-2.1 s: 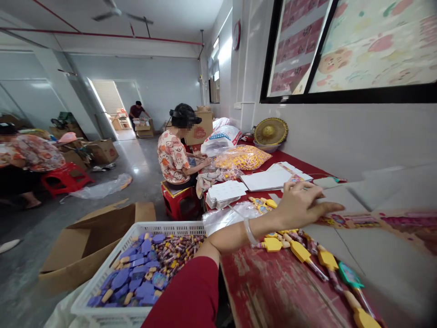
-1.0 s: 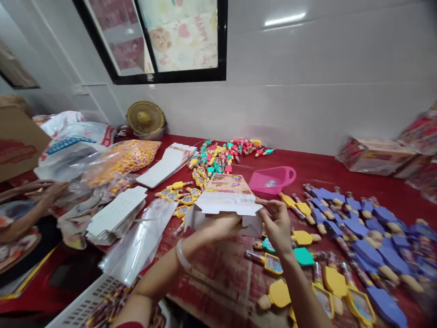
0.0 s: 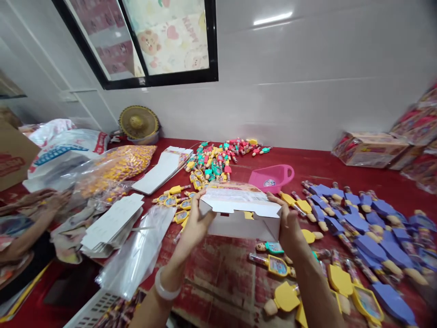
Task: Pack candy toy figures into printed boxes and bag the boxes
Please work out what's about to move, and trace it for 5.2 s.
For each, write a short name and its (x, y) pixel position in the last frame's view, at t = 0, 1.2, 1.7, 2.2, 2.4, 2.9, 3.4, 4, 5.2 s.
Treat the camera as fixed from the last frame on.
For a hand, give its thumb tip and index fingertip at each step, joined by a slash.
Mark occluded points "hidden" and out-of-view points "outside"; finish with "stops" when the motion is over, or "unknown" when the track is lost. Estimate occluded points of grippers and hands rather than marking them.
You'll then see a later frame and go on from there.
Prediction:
printed cardboard display box: (240, 208) (201, 205) (227, 188) (229, 193) (227, 194) (223, 187) (223, 187) (223, 187) (224, 190)
brown cardboard insert: hidden hidden hidden (117, 214) (129, 211) (233, 246) (241, 256) (240, 258) (226, 230)
left hand: (216, 208)/(206, 189) (234, 248)/(236, 248) (214, 235)/(215, 231) (123, 226)/(124, 228) (112, 222)/(114, 220) (224, 248)/(213, 236) (232, 244)/(241, 249) (224, 242)/(225, 250) (204, 223)/(199, 221)
right hand: (285, 208)/(265, 198) (252, 225)/(250, 220) (230, 240)/(226, 236) (231, 243)/(229, 238) (230, 243)/(228, 238) (241, 244)/(247, 230) (241, 240)/(239, 229) (253, 242)/(259, 225) (246, 218)/(251, 222)

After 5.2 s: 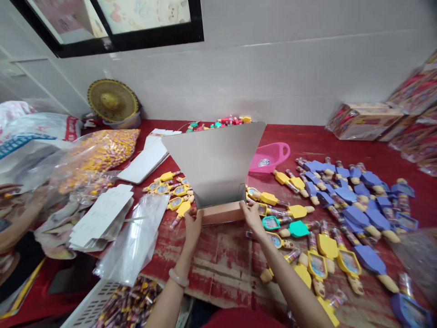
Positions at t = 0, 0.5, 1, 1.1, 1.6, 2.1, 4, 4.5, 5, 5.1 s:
printed cardboard display box: (218, 175) (227, 168) (215, 171) (215, 171) (216, 181) (216, 172) (218, 169) (232, 166) (230, 165) (232, 167)
brown cardboard insert: (222, 213) (226, 211) (221, 211) (221, 212) (225, 213) (220, 212) (223, 211) (232, 207) (229, 215) (232, 213)
yellow candy toy: hidden hidden hidden hidden hidden (272, 194) (204, 198) hidden hidden hidden
yellow candy toy: (297, 211) (297, 211) (297, 211) (297, 211) (297, 211) (297, 211) (299, 214) (228, 216) (219, 201) (218, 202)
left hand: (199, 208)/(194, 207) (207, 204)/(190, 192) (203, 202)/(183, 193) (204, 203)/(190, 194) (219, 211)/(219, 205) (235, 214)/(233, 202) (205, 187)/(202, 192) (217, 186)/(217, 190) stops
right hand: (242, 200)/(247, 203) (243, 198)/(243, 199) (238, 198)/(239, 198) (237, 196)/(238, 197) (251, 196)/(251, 190) (267, 194)/(266, 187) (312, 216)/(303, 208) (236, 222)/(232, 215) (223, 207)/(220, 200) (242, 205)/(239, 197)

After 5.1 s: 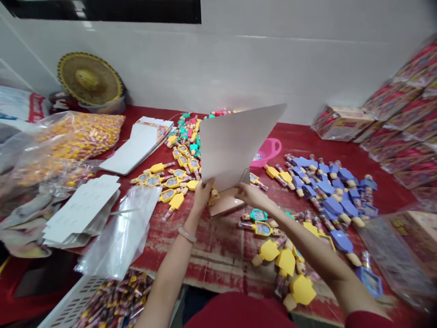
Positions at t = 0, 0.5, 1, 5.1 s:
brown cardboard insert: (227, 205) (229, 202) (233, 199) hidden
yellow candy toy: (258, 196) (264, 189) (218, 203) hidden
right hand: (236, 197)/(233, 190) (257, 194)/(264, 187) (213, 210)/(220, 204) (226, 175)/(222, 172)

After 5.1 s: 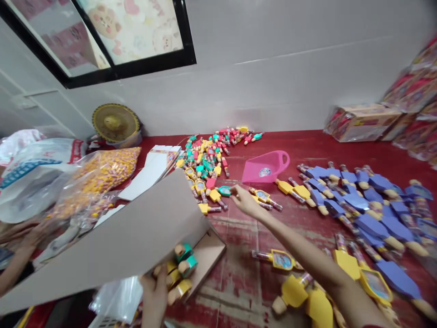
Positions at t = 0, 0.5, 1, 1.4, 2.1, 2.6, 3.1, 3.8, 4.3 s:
printed cardboard display box: hidden hidden (168, 242) (155, 234) (183, 209) (174, 208) (174, 204) (177, 205) (174, 207)
brown cardboard insert: hidden hidden (204, 244) (204, 248) (210, 237) (209, 240) (210, 242) hidden hidden
yellow candy toy: hidden hidden hidden (176, 267) (185, 252) (182, 255) (179, 256) (173, 258) hidden
yellow candy toy: hidden hidden hidden (184, 279) (192, 263) (188, 267) (185, 269) (178, 272) hidden
green candy toy: hidden hidden (183, 249) (184, 244) (192, 235) (191, 234) (189, 235) (186, 238) hidden
green candy toy: hidden hidden (189, 258) (190, 255) (197, 246) (195, 243) hidden hidden hidden
green candy toy: (225, 191) (225, 191) (225, 191) (240, 208) (200, 260) (191, 252) (190, 256) (187, 248) (186, 242)
red candy toy: hidden (274, 241) (274, 241) (274, 241) (274, 241) (274, 241) (274, 241) (230, 238) (208, 228)
right hand: (232, 198)/(228, 194) (198, 170)/(200, 164) (213, 187)/(207, 177) (251, 215)/(244, 205) (218, 272)/(220, 274) (213, 245)/(213, 232) (284, 246)/(281, 239) (222, 238)/(228, 233) (205, 233)/(208, 230)

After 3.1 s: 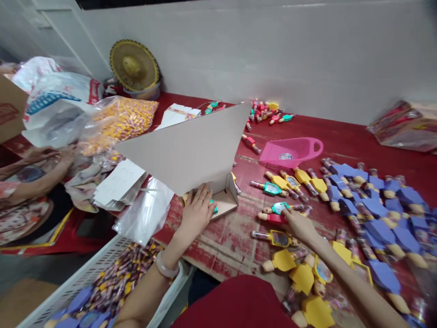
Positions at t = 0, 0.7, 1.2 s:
green candy toy: (214, 209) (210, 201) (208, 197)
red candy toy: (276, 219) (240, 205) (219, 193)
left hand: (213, 203)/(213, 192) (231, 216)/(232, 199) (211, 206)/(209, 193)
right hand: (284, 224)/(282, 219) (238, 202)/(242, 200) (216, 196)/(219, 194)

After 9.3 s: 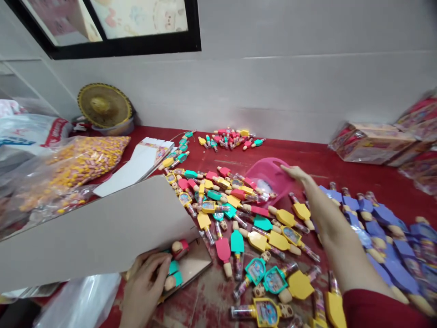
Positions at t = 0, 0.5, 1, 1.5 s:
printed cardboard display box: (130, 237) (136, 230) (150, 223) (146, 220)
pink plastic scoop: (268, 181) (236, 214) (273, 197) (265, 204)
green candy toy: (175, 278) (176, 279) (175, 284) (166, 289)
left hand: (170, 262)/(171, 259) (172, 261)/(175, 260) (171, 259)/(176, 258) (163, 284)/(170, 260)
right hand: (276, 165)/(280, 173) (268, 198)/(277, 208) (272, 196)/(273, 199) (234, 264)/(226, 251)

